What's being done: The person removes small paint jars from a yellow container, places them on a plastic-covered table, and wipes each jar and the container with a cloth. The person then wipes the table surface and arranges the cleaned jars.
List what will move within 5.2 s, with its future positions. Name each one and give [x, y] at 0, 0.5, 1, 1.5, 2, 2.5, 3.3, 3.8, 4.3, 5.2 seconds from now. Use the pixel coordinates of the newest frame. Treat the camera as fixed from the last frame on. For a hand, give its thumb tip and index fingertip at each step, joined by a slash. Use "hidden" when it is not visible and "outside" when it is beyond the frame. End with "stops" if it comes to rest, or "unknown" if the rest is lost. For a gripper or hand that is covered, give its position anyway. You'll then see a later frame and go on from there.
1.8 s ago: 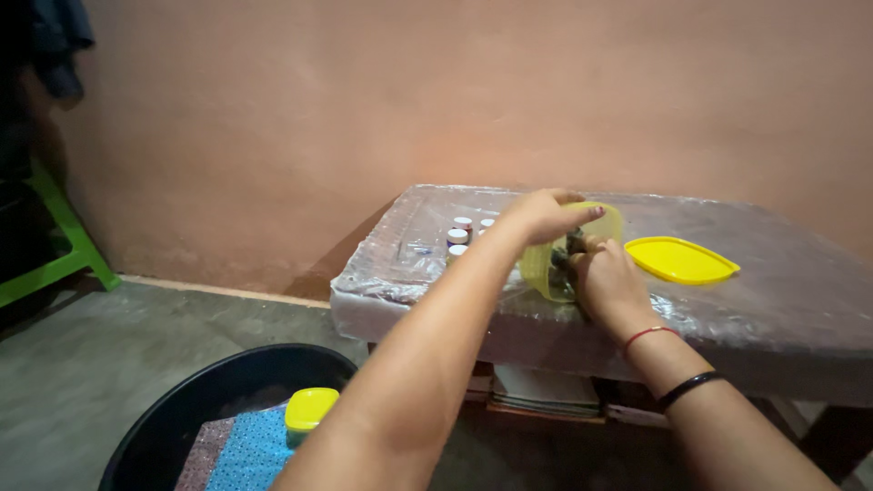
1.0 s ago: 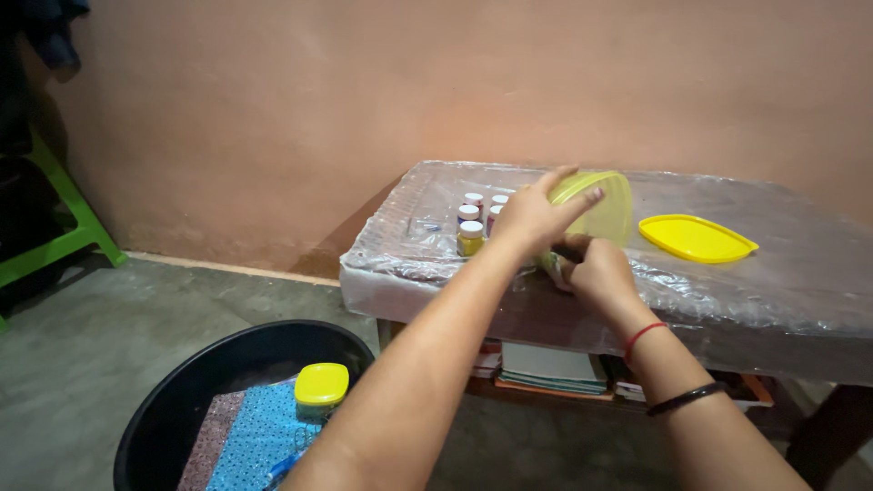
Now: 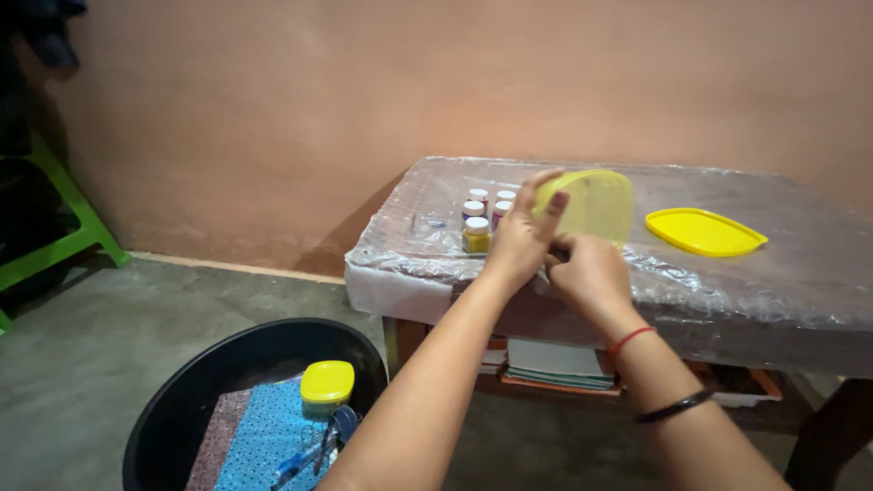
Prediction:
translucent yellow container: [584, 215] [553, 230] [553, 215] [555, 224] [551, 218] [558, 219] [568, 191] [586, 194] stops
yellow plastic lid: [704, 232] [704, 232] [704, 232] [704, 232] [704, 232] [704, 232] [704, 232] [704, 232] [704, 232] [737, 208]
gray patterned cloth: [555, 256] [575, 201] [549, 246] [537, 198] [556, 228] [536, 254] [570, 189] [644, 162] [812, 234] [829, 220]
left hand: [565, 195]/[558, 172] [531, 193]/[533, 180] [527, 191]/[523, 184] [521, 191]/[516, 185] [521, 191]/[512, 183] [514, 193]/[511, 183] [542, 208]/[510, 211] [561, 231]/[537, 221] [670, 264]/[657, 241] [704, 207]/[693, 206]
right hand: [548, 259]/[550, 245] [583, 190]/[571, 184] [556, 249]/[551, 237] [530, 209]/[530, 199] [569, 234]/[569, 224] [538, 252]/[530, 249] [588, 213]/[579, 185] [638, 188]/[657, 166] [798, 230]/[817, 227] [810, 225]/[828, 217]

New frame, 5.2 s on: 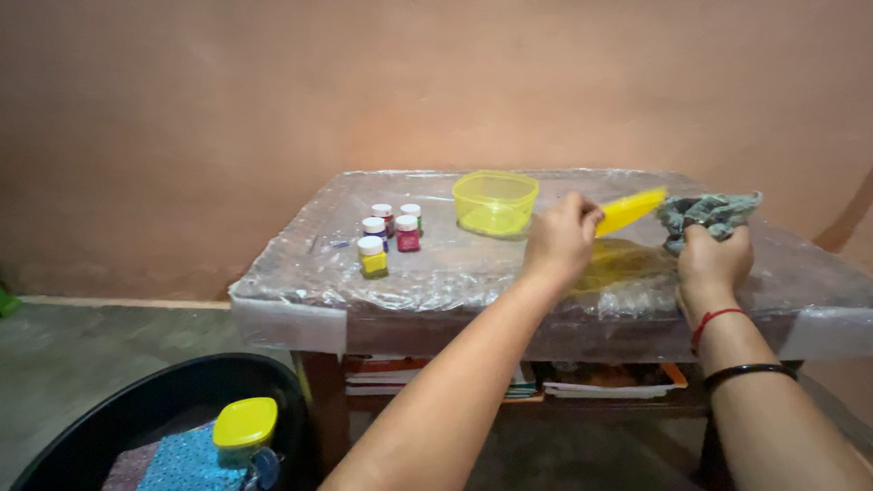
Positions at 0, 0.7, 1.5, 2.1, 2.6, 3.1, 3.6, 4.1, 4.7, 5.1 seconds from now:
yellow plastic lid: [625, 211] [527, 264] [547, 271] [552, 263] [518, 268] [537, 270] [540, 266] [475, 228] [443, 250] [441, 253]
gray patterned cloth: [707, 217] [515, 228] [533, 230] [507, 240] [498, 230] [529, 233] [576, 251] [516, 223] [497, 231] [432, 228]
left hand: [597, 212]/[589, 211] [511, 240]/[520, 242] [507, 251]/[517, 251] [506, 258]/[509, 267] [505, 252]/[508, 259] [501, 250]/[510, 249] [497, 245]/[510, 240] [442, 209]/[455, 207] [411, 221]/[463, 206] [406, 227]/[460, 214]
right hand: [691, 223]/[706, 215] [530, 248]/[529, 235] [549, 244]/[547, 249] [516, 254]/[521, 264] [513, 244]/[520, 247] [545, 244]/[551, 249] [572, 242]/[578, 249] [517, 214]/[519, 196] [505, 199]/[519, 208] [445, 264]/[439, 244]

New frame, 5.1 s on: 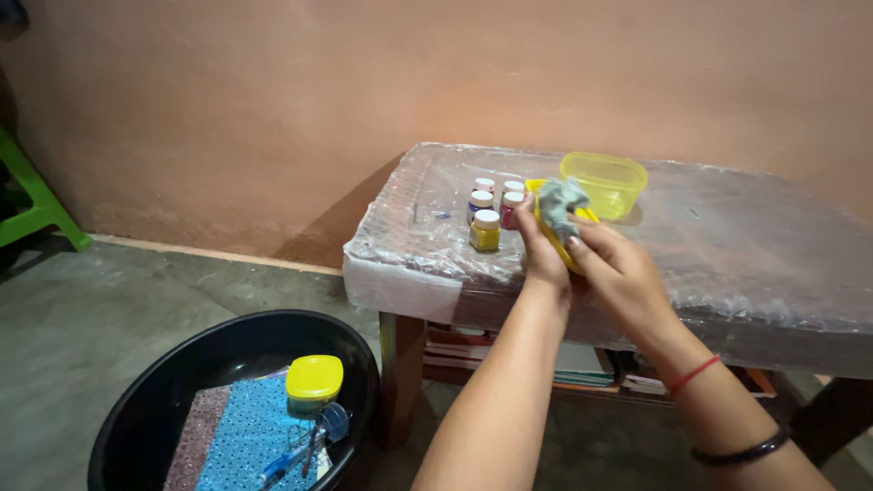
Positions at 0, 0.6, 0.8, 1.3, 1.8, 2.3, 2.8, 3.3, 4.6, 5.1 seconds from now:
yellow plastic lid: [561, 232] [560, 235] [564, 236] [560, 233] [546, 233] [531, 234] [563, 238] [683, 215] [742, 248] [742, 248]
gray patterned cloth: [561, 205] [561, 206] [574, 216] [580, 232] [535, 194] [531, 215] [576, 244] [688, 219] [580, 216] [594, 205]
yellow paint jar: [486, 230] [486, 230] [486, 230] [486, 230] [486, 230] [486, 230] [486, 230] [486, 230] [488, 227] [561, 222]
left hand: [518, 203]/[573, 193] [515, 201]/[571, 189] [519, 201]/[573, 190] [523, 198]/[575, 193] [518, 205]/[571, 202] [509, 217]/[557, 213] [512, 209]/[571, 210] [544, 201]/[560, 214] [507, 228]/[481, 213] [565, 218]/[555, 199]
right hand: [575, 243]/[564, 222] [572, 215]/[574, 202] [587, 225]/[587, 215] [593, 248]/[598, 240] [549, 207]/[546, 192] [548, 229]/[544, 220] [577, 281]/[573, 241] [688, 254]/[694, 220] [590, 205]/[581, 211] [615, 192]/[600, 188]

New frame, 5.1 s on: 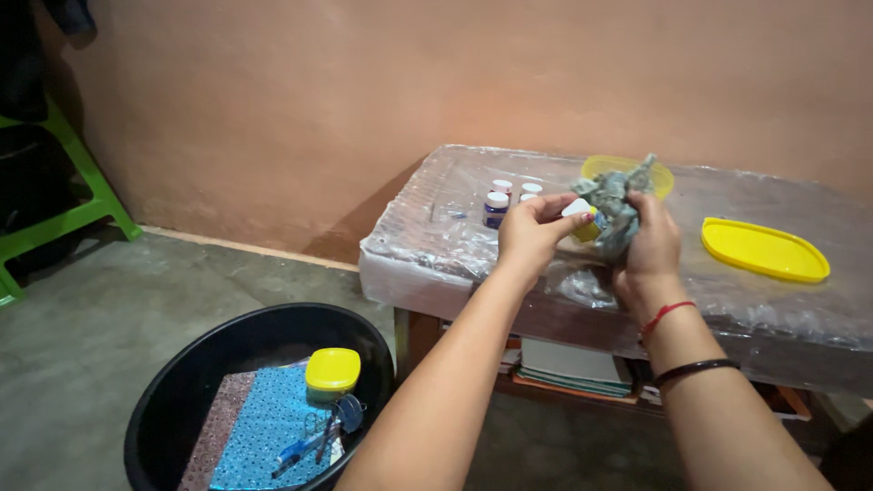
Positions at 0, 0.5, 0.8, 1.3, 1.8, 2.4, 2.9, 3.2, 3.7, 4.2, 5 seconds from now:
gray patterned cloth: [618, 205] [589, 240] [595, 249] [619, 219] [613, 217] [590, 220] [587, 246] [575, 248] [608, 225] [602, 213] [590, 210]
yellow paint jar: [582, 221] [582, 226] [586, 222] [582, 208] [594, 220] [572, 201] [588, 205] [583, 203] [567, 210] [587, 236] hidden
left hand: [586, 217]/[578, 198] [588, 226]/[569, 206] [584, 225]/[567, 208] [569, 213]/[558, 199] [582, 229]/[571, 208] [560, 208]/[550, 194] [568, 212]/[568, 191] [571, 210]/[564, 193] [559, 209]/[543, 192] [600, 242]/[565, 208] [594, 252]/[557, 213]
right hand: [640, 191]/[624, 187] [608, 194]/[586, 201] [603, 206]/[583, 208] [640, 186]/[631, 183] [641, 181]/[615, 186] [606, 186]/[585, 214] [609, 180]/[587, 213] [612, 178]/[573, 210] [662, 168]/[626, 186] [650, 170]/[606, 186] [580, 202]/[573, 202]

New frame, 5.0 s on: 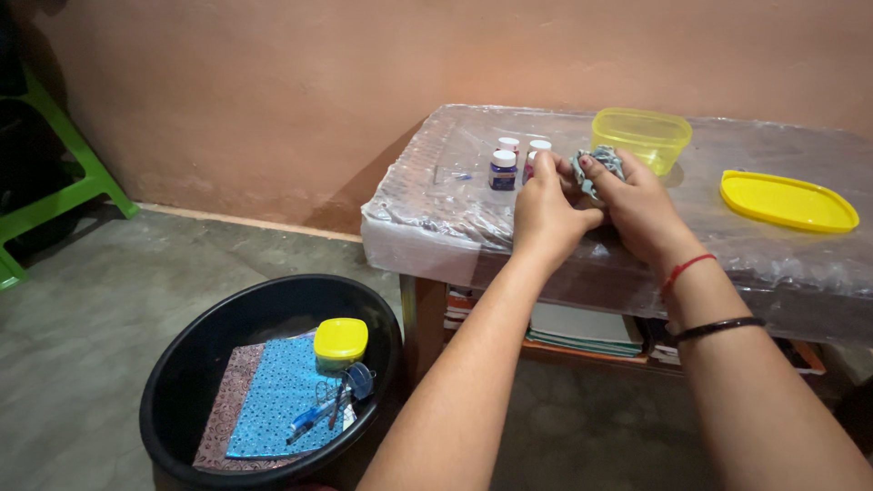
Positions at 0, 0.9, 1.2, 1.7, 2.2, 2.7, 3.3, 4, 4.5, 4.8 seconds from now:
gray patterned cloth: [597, 169] [681, 178] [693, 179] [695, 179] [696, 181] [692, 180] [690, 185] [597, 208] [594, 228] [590, 259]
yellow paint jar: hidden [602, 193] [621, 188] [634, 187] stops
dark blue paint jar: [502, 169] [502, 169] [502, 169] [502, 169] [505, 171] [503, 168] [561, 188] [572, 222] [571, 242] [569, 258]
left hand: [602, 213]/[563, 173] [612, 195]/[596, 172] [630, 190]/[609, 166] [643, 189]/[621, 168] [518, 177]/[492, 148] [517, 167]/[492, 155] [543, 187]/[550, 171] [563, 227]/[574, 190] [567, 264]/[568, 214] [563, 269]/[561, 231]
right hand: [588, 160]/[580, 161] [696, 160]/[717, 173] [713, 170]/[731, 182] [713, 168]/[730, 177] [717, 167]/[728, 177] [716, 165]/[726, 171] [714, 163]/[728, 156] [595, 168]/[559, 198] [590, 186]/[567, 216] [584, 207]/[567, 261]

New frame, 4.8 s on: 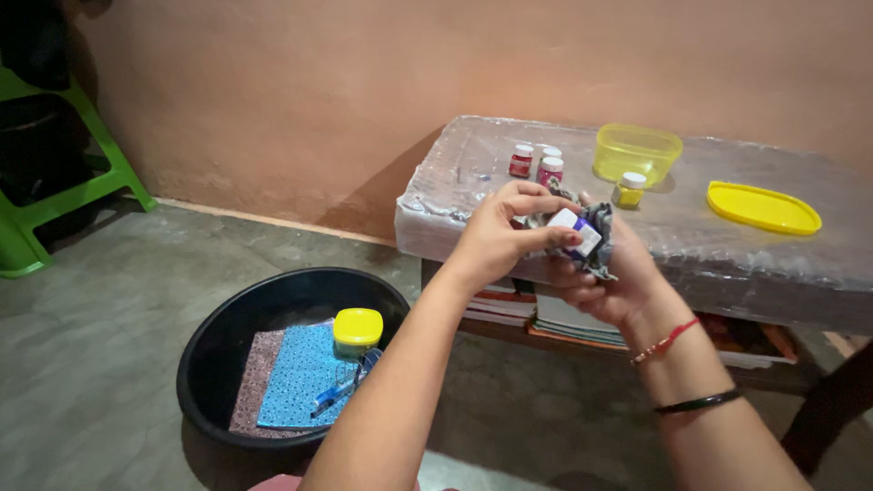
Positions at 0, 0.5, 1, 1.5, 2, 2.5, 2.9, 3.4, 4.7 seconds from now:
gray patterned cloth: [592, 235] [583, 248] [614, 218] [601, 213] [712, 165] [704, 177] [726, 172] [715, 167] [601, 160]
dark blue paint jar: [576, 233] [551, 222] [551, 236] [570, 255] [605, 233] [668, 193] [677, 192] [665, 193] [665, 193]
pink paint jar: [550, 173] [550, 173] [550, 173] [550, 173] [550, 173] [550, 173] [550, 173] hidden [529, 187]
left hand: [571, 239]/[570, 210] [556, 232]/[545, 198] [574, 243]/[550, 222] [587, 263]/[574, 235] [620, 244]/[600, 220] [675, 201]/[658, 174] [679, 200]/[669, 178] [605, 172]/[602, 146] [540, 200]/[518, 174]
right hand: [588, 193]/[574, 236] [596, 213]/[577, 240] [632, 191]/[600, 209] [579, 205]/[599, 220] [702, 153]/[708, 170] [700, 166]/[695, 179] [727, 159]/[713, 175] [706, 156]/[703, 178] [613, 130]/[595, 152]

